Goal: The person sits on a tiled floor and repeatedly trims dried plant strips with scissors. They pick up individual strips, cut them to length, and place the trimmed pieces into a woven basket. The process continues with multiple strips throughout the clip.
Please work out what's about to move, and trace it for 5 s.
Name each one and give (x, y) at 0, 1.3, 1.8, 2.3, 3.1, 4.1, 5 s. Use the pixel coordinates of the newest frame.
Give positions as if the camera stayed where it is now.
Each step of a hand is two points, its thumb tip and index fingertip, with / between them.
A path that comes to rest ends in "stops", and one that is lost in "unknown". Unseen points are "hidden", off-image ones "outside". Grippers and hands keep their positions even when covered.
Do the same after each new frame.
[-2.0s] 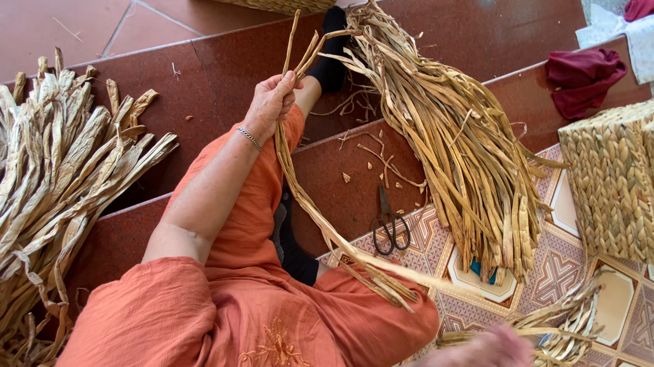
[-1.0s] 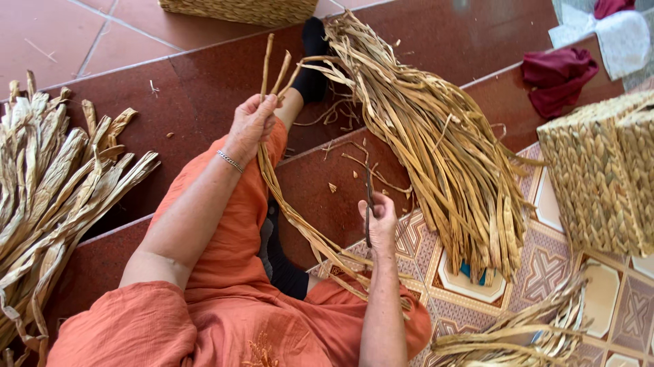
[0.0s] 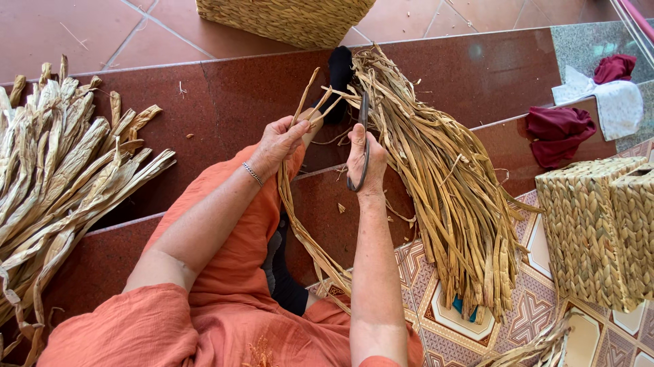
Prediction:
black metal scissors: (361, 143) (355, 226) stops
small bunch of dried strips: (288, 202) (306, 216) outside outside outside hidden hidden
dried plant strip: hidden hidden hidden hidden hidden (380, 172) (316, 162)
dried plant strip: hidden hidden hidden hidden hidden (386, 162) (328, 161)
left hand: (306, 122)/(304, 131) (262, 62)/(267, 73) unknown
right hand: (358, 128)/(349, 138) (298, 269)/(315, 253) outside/(483, 366) outside (427, 278)/(439, 274) (395, 226)/(400, 228) (333, 232)/(327, 229)

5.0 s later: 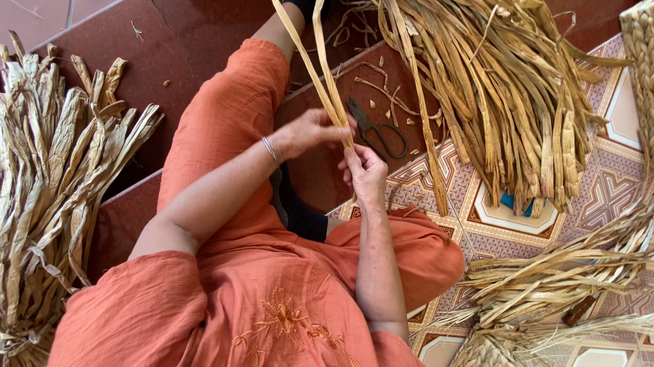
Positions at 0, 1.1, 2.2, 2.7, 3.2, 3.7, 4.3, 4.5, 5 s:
dried plant strip: (312, 71) (307, 69) (379, 166) (335, 182) (299, 139) (316, 155) (318, 152) (313, 153) (314, 187)
dried plant strip: (326, 66) (314, 57) (390, 165) (330, 170) (313, 165) (318, 181) (323, 188) (323, 189) (336, 160)
left hand: (344, 123)/(350, 119) (326, 83)/(335, 91) (336, 14)/(343, 18) (326, 68)/(319, 81) (322, 27)/(320, 46) (343, 73)/(340, 78) (341, 87)/(342, 94) (346, 104)/(347, 103) (356, 124)/(362, 125)
right hand: (352, 149)/(346, 148) (360, 174)/(357, 174) (471, 313)/(463, 312) (502, 283)/(488, 286) (386, 219)/(390, 209) (355, 111)/(362, 104) (403, 106)/(423, 93) (347, 127)/(348, 107) (415, 88)/(401, 92)

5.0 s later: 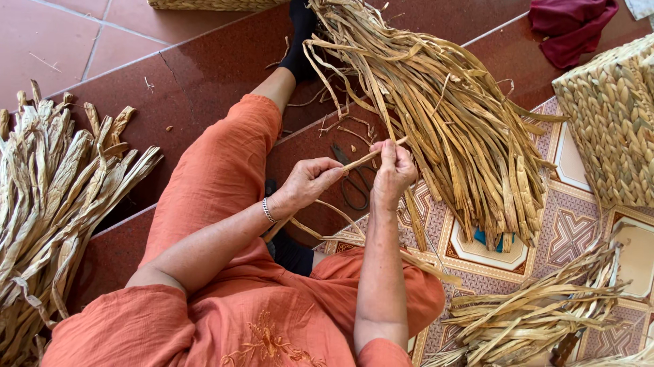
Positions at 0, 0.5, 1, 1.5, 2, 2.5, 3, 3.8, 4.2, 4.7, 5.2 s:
black metal scissors: (352, 178) (347, 169) (347, 166) (331, 177) (337, 175) (374, 172) (381, 172) (405, 183) (411, 176) (397, 216) (403, 197)
dried plant strip: (301, 226) (293, 222) (290, 218) (289, 218) (290, 221) (291, 223) (292, 221) (306, 172) (289, 143) stops
dried plant strip: (322, 202) (308, 194) (307, 190) (306, 189) (307, 190) (308, 191) (308, 191) (330, 174) stops
dried plant strip: (388, 124) (388, 124) (388, 124) (388, 124) (388, 124) (388, 124) (388, 124) (388, 124) (388, 124) (351, 151) (324, 164)
left hand: (340, 170)/(344, 171) (312, 140)/(314, 146) (304, 139)/(304, 136) (311, 148)/(310, 142) (313, 153)/(313, 147) (320, 168)/(323, 167) (308, 152)/(310, 149) (233, 61)/(218, 57) (253, 84)/(246, 58) (347, 107)/(353, 118) (331, 142)/(335, 145)
right hand: (389, 141)/(377, 144) (356, 188)/(365, 169) (352, 182)/(363, 166) (326, 185)/(336, 164) (335, 180)/(333, 170) (371, 176)/(366, 156) (373, 174)/(371, 167) (393, 195)/(404, 181) (402, 187)/(413, 177) (377, 219)/(379, 203) (391, 206)/(395, 187)

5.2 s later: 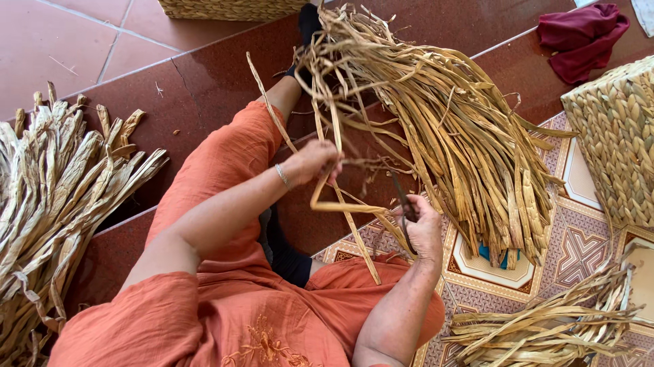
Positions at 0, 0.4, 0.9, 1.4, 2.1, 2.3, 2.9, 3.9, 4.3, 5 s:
black metal scissors: (405, 209) (383, 182) (357, 110) (374, 120) (342, 145) (344, 144) (417, 208) (432, 231) (408, 215) (412, 236)
dried plant strip: (327, 173) (330, 150) (316, 173) (289, 173) (280, 167) (279, 167) (302, 166) (298, 153) (318, 155) (310, 170)
left hand: (336, 151)/(340, 155) (332, 162)/(338, 154) (320, 198)/(324, 205) (293, 199)/(302, 196) (290, 185)/(296, 172) (290, 183)/(296, 171) (237, 92)/(207, 62) (365, 183)/(366, 178) (376, 164)/(376, 160) (353, 191)/(384, 186)
right hand: (395, 218)/(400, 199) (369, 177)/(373, 168) (337, 112)/(349, 105) (360, 115)/(366, 114) (327, 139)/(337, 155) (326, 134)/(335, 152) (425, 197)/(407, 195) (458, 232)/(433, 213) (422, 207)/(407, 199) (399, 232)/(406, 222)

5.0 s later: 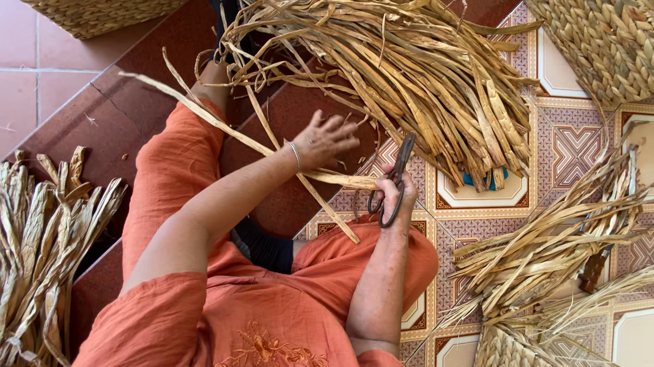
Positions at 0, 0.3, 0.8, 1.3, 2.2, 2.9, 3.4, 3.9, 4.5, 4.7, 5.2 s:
black metal scissors: (394, 180) (385, 182) (365, 192) (360, 194) (340, 208) (350, 207) (351, 204) (378, 194) (396, 178) (392, 175) (367, 179)
dried plant strip: (255, 146) (245, 143) (250, 154) (235, 141) (234, 154) (232, 148) (250, 159) (250, 139) (258, 137) (249, 147) (246, 143)
left hand: (326, 155)/(355, 140) (308, 146)/(340, 140) (261, 96)/(270, 88) (301, 114)/(308, 106) (350, 185)/(377, 153) (321, 122)/(344, 116) (279, 108)/(280, 100) (333, 132)/(339, 131) (365, 171)/(366, 161) (368, 155)/(367, 149) (362, 145)/(364, 144)
right hand: (380, 181)/(385, 168) (372, 185)/(376, 171) (358, 199)/(363, 183) (353, 199)/(359, 185) (336, 212)/(336, 196) (344, 211)/(347, 196) (342, 206)/(345, 191) (362, 195)/(368, 182) (379, 172)/(387, 163) (399, 168)/(384, 156) (370, 167)/(356, 162)

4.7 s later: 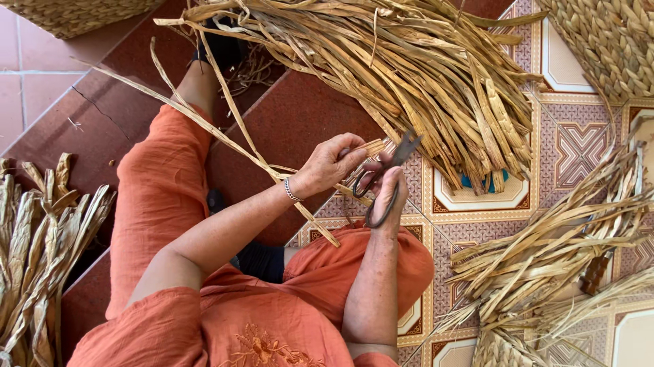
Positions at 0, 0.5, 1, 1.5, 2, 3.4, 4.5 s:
black metal scissors: (388, 175) (363, 179) (358, 180) (350, 180) (451, 211) (355, 176) (381, 177)
dried plant strip: (278, 168) (278, 168) (278, 168) (278, 168) (278, 168) (236, 179) (229, 178)
dried plant strip: (240, 149) (237, 144) (234, 144) (235, 150) (234, 146) (229, 137) (230, 137)
left hand: (363, 154)/(363, 148) (357, 145)/(359, 143) (351, 143)/(353, 147) (344, 152)/(346, 157) (366, 203)/(372, 198) (346, 138)/(349, 140) (355, 163)/(354, 160)
right hand: (395, 168)/(380, 155) (365, 167)/(352, 161) (357, 168)/(349, 169) (352, 171)/(345, 167) (474, 215)/(445, 188) (355, 166)/(345, 156) (388, 171)/(368, 169)

